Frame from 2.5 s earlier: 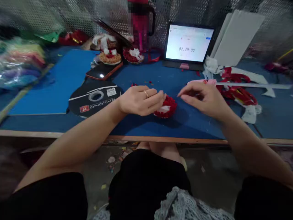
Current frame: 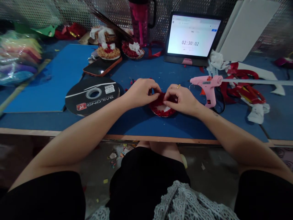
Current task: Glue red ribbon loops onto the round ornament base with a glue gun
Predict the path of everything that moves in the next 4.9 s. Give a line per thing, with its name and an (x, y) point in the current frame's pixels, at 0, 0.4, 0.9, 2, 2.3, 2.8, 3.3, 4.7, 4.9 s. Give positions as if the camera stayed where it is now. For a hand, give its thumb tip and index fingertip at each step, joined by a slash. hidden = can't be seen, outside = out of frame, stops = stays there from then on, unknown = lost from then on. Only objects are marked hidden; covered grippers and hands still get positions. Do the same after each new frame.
left hand: (157, 94)/(160, 95) (157, 95)/(160, 95) (156, 95)/(160, 95) (157, 95)/(160, 96) (157, 95)/(160, 95) (157, 95)/(160, 96) (156, 95)/(160, 96) (147, 84)/(141, 85) (144, 88)/(139, 90)
right hand: (165, 102)/(166, 103) (164, 102)/(165, 103) (164, 102)/(164, 102) (165, 103)/(164, 102) (165, 103)/(164, 102) (165, 103)/(164, 102) (164, 101)/(164, 101) (172, 90)/(181, 95) (177, 85)/(183, 98)

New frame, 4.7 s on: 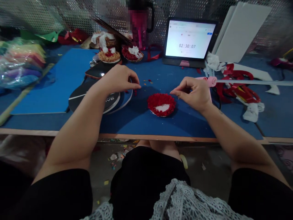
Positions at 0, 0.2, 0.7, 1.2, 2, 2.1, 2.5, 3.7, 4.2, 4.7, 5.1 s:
pink hot glue gun: (207, 82) (207, 82) (207, 82) (207, 82) (207, 82) (207, 82) (207, 82) (194, 78) (190, 85) stops
small red ribbon loop: hidden (136, 91) (139, 88) (164, 92) (168, 92) (167, 92) (161, 87) (158, 86) stops
left hand: (146, 86)/(140, 87) (142, 90)/(138, 92) (142, 89)/(139, 90) (164, 93)/(161, 92) (162, 95)/(164, 93) (162, 95)/(165, 94) (159, 87)/(160, 88) (153, 88)/(157, 88) stops
right hand: (169, 91)/(178, 95) (174, 87)/(180, 99) (174, 88)/(180, 99) (165, 95)/(167, 96) (168, 93)/(170, 97) (168, 93)/(170, 98) (175, 95)/(178, 105) (190, 89)/(186, 95) (184, 96)/(185, 102) stops

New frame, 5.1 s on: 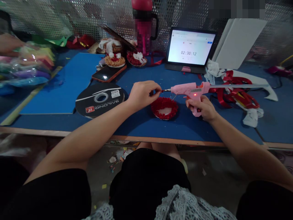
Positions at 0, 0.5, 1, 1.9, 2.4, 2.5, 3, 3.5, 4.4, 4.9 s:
pink hot glue gun: (192, 90) (192, 91) (200, 84) (199, 86) stops
small red ribbon loop: (162, 91) (162, 90) (166, 94) (167, 98) (167, 100) (167, 100) (164, 102) (166, 101) stops
left hand: (158, 91)/(160, 93) (158, 91)/(161, 93) (162, 96)/(162, 97) (164, 104)/(164, 107) (165, 106)/(163, 107) (165, 103)/(163, 105) (159, 99)/(158, 99) (163, 96)/(163, 96) (163, 100)/(164, 102) (162, 99)/(163, 102)
right hand: (187, 102)/(188, 107) (186, 101)/(188, 107) (193, 92)/(196, 97) (168, 97)/(168, 98) (166, 102)/(170, 102) (167, 101)/(170, 102) (167, 105)/(169, 106) (168, 102)/(169, 104) (169, 99)/(167, 100) (169, 100)/(168, 100)

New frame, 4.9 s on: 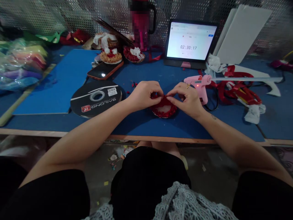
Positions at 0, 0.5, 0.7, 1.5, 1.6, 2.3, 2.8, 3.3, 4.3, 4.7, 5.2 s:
left hand: (160, 97)/(162, 99) (160, 101)/(162, 103) (162, 98)/(163, 101) (160, 97)/(162, 99) (160, 99)/(163, 100) (160, 105)/(163, 103) (161, 96)/(163, 97) (160, 92)/(162, 93) (160, 92)/(161, 93) (159, 92)/(162, 93) (154, 78)/(153, 79)
right hand: (168, 97)/(167, 97) (170, 100)/(168, 101) (169, 101)/(168, 102) (168, 104)/(167, 105) (169, 104)/(168, 105) (169, 104)/(167, 104) (170, 104)/(167, 104) (170, 104)/(166, 104) (169, 104)/(165, 104) (168, 104)/(166, 104) (169, 94)/(178, 94)

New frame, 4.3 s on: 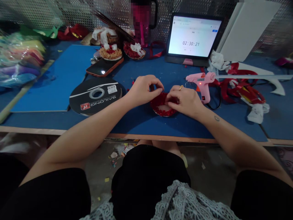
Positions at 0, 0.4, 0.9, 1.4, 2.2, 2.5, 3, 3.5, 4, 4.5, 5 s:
pink hot glue gun: (202, 80) (202, 80) (202, 80) (202, 80) (202, 80) (202, 80) (202, 80) (202, 80) (202, 80) (202, 81) (210, 82)
small red ribbon loop: hidden hidden hidden (138, 86) (153, 80) (171, 93) (172, 95) (175, 95) (167, 85) (164, 86) (163, 87)
left hand: (161, 90)/(163, 91) (160, 90)/(163, 91) (155, 75)/(155, 76) (144, 83)/(138, 85) (154, 81)/(150, 81) (173, 94)/(168, 94) (171, 93)/(169, 93) (171, 95)/(174, 95) (163, 85)/(165, 87) (160, 87)/(162, 89) (158, 89)/(161, 90)
right hand: (170, 102)/(167, 102) (169, 102)/(167, 102) (171, 92)/(180, 92) (173, 96)/(181, 96) (178, 88)/(176, 93) (172, 95)/(171, 95) (173, 95)/(173, 97) (175, 96)/(177, 98) (192, 106)/(197, 113) (195, 94)/(201, 88) (200, 93)/(198, 96)

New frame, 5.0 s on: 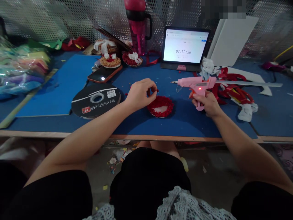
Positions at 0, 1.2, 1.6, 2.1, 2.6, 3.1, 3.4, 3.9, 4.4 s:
pink hot glue gun: (197, 85) (192, 92) (192, 91) (198, 84) stops
small red ribbon loop: (157, 91) (162, 95) (162, 94) (163, 93) (161, 94) (164, 97) stops
left hand: (153, 93)/(156, 93) (157, 96)/(159, 98) (157, 96)/(159, 97) (160, 94)/(161, 96) (159, 94)/(157, 98) (161, 98)/(158, 101) (160, 100)/(160, 103) (162, 95)/(162, 96) (163, 98)/(161, 100)
right hand: (191, 95)/(190, 98) (187, 103)/(191, 108) (188, 103)/(190, 108) (190, 93)/(192, 96) (202, 94)/(210, 98) (164, 97)/(164, 100) (165, 99)/(166, 101) (169, 98)/(169, 98) (166, 99)/(168, 100)

